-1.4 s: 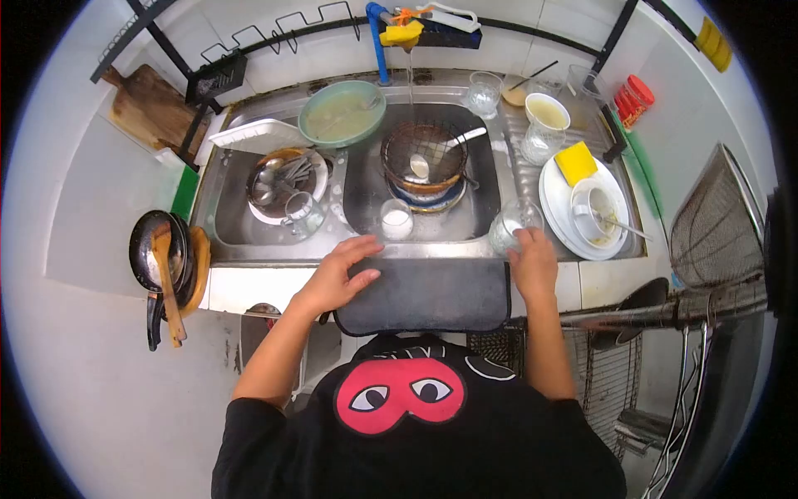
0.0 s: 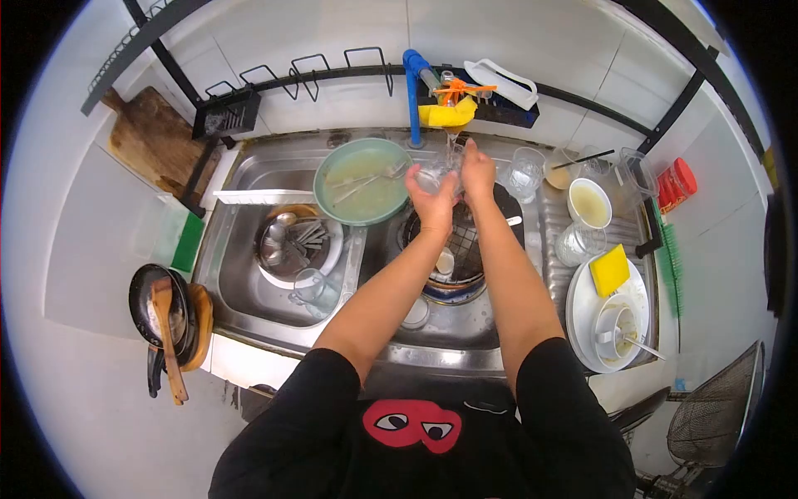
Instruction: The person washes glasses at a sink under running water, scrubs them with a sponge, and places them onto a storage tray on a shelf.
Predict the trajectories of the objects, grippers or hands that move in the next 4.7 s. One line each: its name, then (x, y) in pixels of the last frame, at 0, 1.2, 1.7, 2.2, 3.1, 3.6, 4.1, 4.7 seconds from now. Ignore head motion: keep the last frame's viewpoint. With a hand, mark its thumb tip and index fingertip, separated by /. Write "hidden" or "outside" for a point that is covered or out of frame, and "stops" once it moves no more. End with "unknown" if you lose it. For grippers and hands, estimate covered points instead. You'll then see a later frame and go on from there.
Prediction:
patterned clear glass tumbler: (440, 176) (446, 186) (442, 188) (452, 189) (432, 155) (455, 175) stops
left hand: (451, 171)/(419, 164) (423, 162)/(431, 164) (416, 176)/(445, 175) (422, 173)/(455, 179) (406, 141)/(439, 141) (463, 159)/(431, 139) (467, 170)/(426, 139) (475, 180)/(428, 141)
right hand: (465, 145)/(460, 161) (471, 165)/(473, 164) (463, 175)/(465, 183) (459, 142)/(452, 151) (428, 154)/(441, 136) (483, 168)/(460, 163) (479, 170)/(446, 167) (475, 169)/(456, 169)

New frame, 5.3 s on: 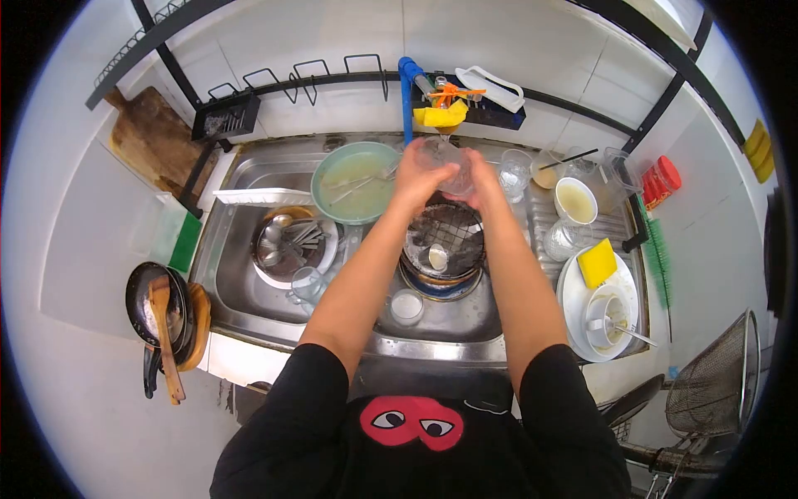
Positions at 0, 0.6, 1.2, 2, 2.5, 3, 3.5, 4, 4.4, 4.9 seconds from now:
patterned clear glass tumbler: (445, 166) (453, 184) (452, 225) (494, 318) hidden hidden hidden hidden hidden hidden
left hand: (451, 165)/(427, 143) (451, 178)/(430, 160) (412, 227)/(430, 228) (402, 306)/(405, 301) (419, 309)/(428, 301) (461, 318)/(471, 309) (480, 318)/(487, 309) (436, 299)/(443, 284) (303, 251)/(306, 230) (316, 304)/(317, 272)
right hand: (465, 148)/(452, 154) (477, 175)/(447, 182) (442, 237)/(471, 187) (529, 331)/(514, 305) unknown

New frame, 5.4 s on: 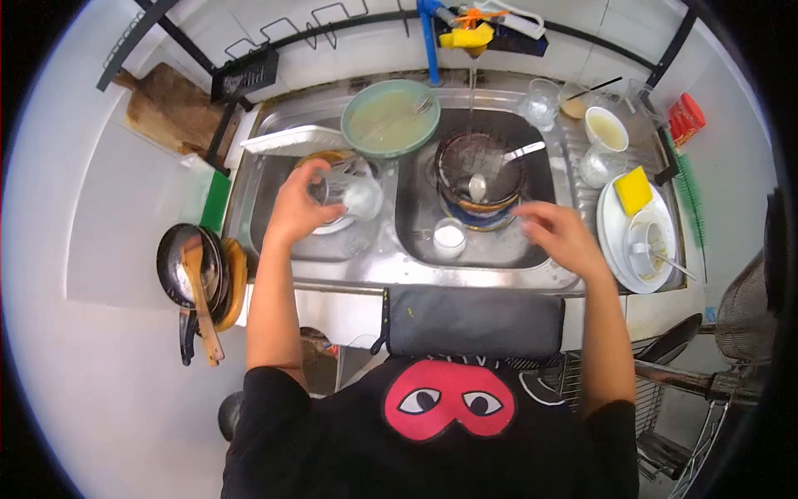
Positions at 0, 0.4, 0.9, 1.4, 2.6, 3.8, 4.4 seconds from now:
tall glass mug with handle: (347, 195) (467, 117) (466, 120) (483, 114) (479, 121) (479, 142) (502, 117)
left hand: (343, 210)/(328, 168) (452, 121)/(437, 126) (450, 124)/(468, 131) (460, 84)/(465, 83) (453, 126)/(469, 128) (448, 104)/(461, 114) (484, 88)/(473, 73)
right hand: (526, 227)/(519, 215) (496, 102)/(490, 112) (473, 93)/(471, 98) (498, 92)/(493, 87) (479, 95)/(483, 99) (491, 112)/(469, 126) (529, 121)/(505, 127)

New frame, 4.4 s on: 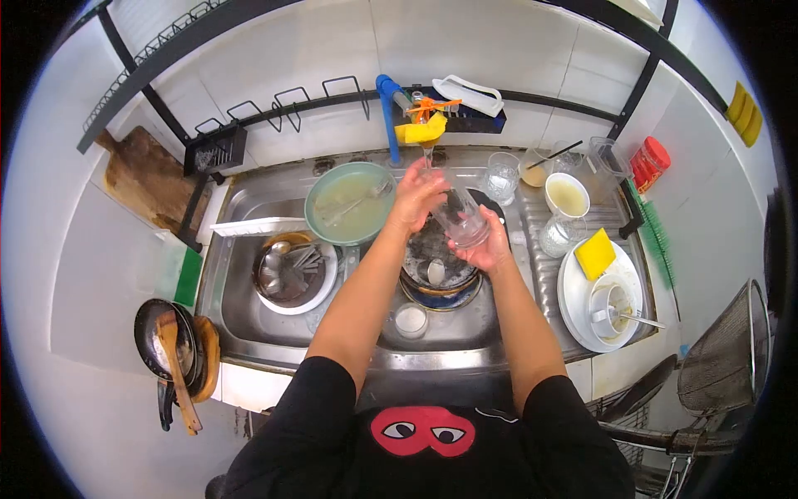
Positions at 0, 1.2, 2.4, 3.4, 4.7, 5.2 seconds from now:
tall glass mug with handle: (455, 210) (450, 198) (430, 191) (417, 196) (461, 227) (461, 270)
left hand: (439, 179)/(429, 161) (414, 185)/(440, 204) (438, 194)/(413, 155) (432, 214)/(400, 168) (451, 258)/(434, 226) (424, 242)/(465, 261)
right hand: (484, 206)/(461, 213) (451, 187)/(469, 169) (449, 185)/(422, 194) (438, 188)/(414, 194) (473, 224)/(483, 190) (485, 295)/(461, 240)

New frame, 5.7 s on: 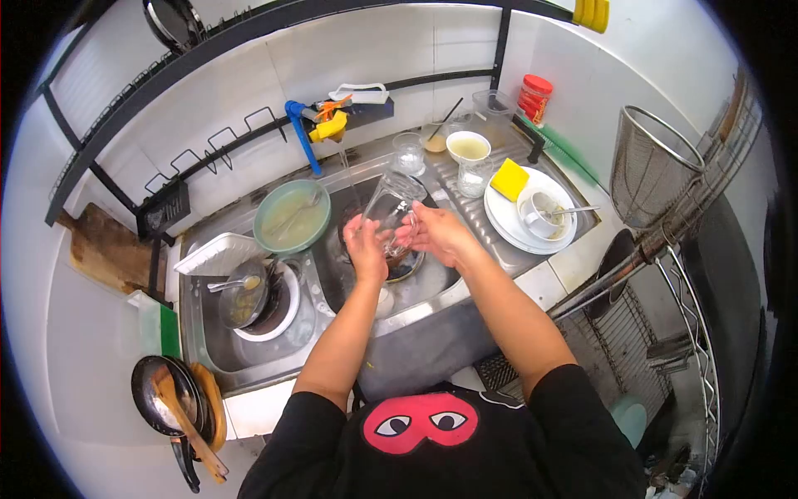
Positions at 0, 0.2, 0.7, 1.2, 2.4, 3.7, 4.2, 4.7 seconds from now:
tall glass mug with handle: (390, 210) (391, 212) (414, 226) (433, 232) (670, 315) hidden hidden hidden
left hand: (366, 222)/(358, 216) (374, 230)/(363, 219) (367, 307)/(368, 290) (363, 316)/(366, 299) (355, 288)/(360, 271) (611, 318)/(627, 292) (577, 295)/(585, 270) (397, 245)/(395, 226)
right hand: (414, 203)/(405, 222) (421, 205)/(413, 219) (434, 242)/(446, 246) (450, 249)/(458, 254) (685, 360)/(665, 370) unknown

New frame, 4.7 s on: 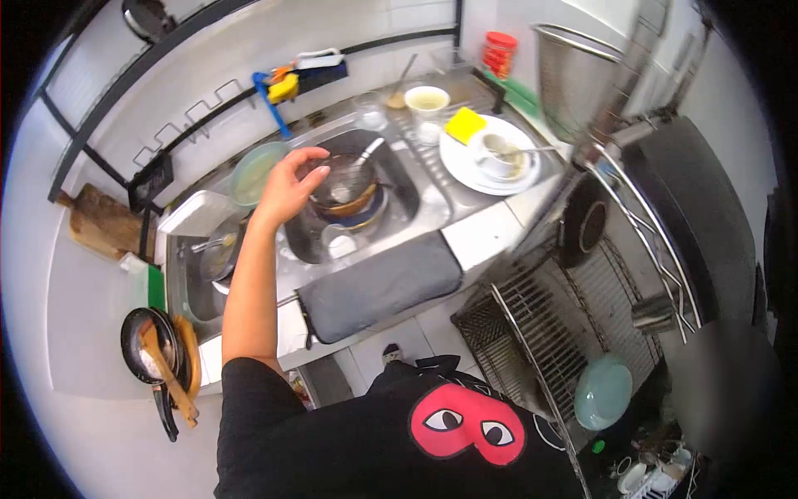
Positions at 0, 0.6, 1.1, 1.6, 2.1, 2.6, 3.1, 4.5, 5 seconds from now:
short clear drinking glass: (369, 112) (369, 112) (366, 111) (312, 151) (306, 141) (301, 141) (309, 141) (308, 144) (315, 133)
left hand: (324, 172)/(324, 157) (283, 190)/(284, 183) (318, 136)/(322, 133) (288, 136)/(311, 135) (288, 142)/(304, 130) (282, 139)/(298, 131) (288, 127)/(291, 137) (281, 139)/(303, 133) (294, 147)/(316, 148)

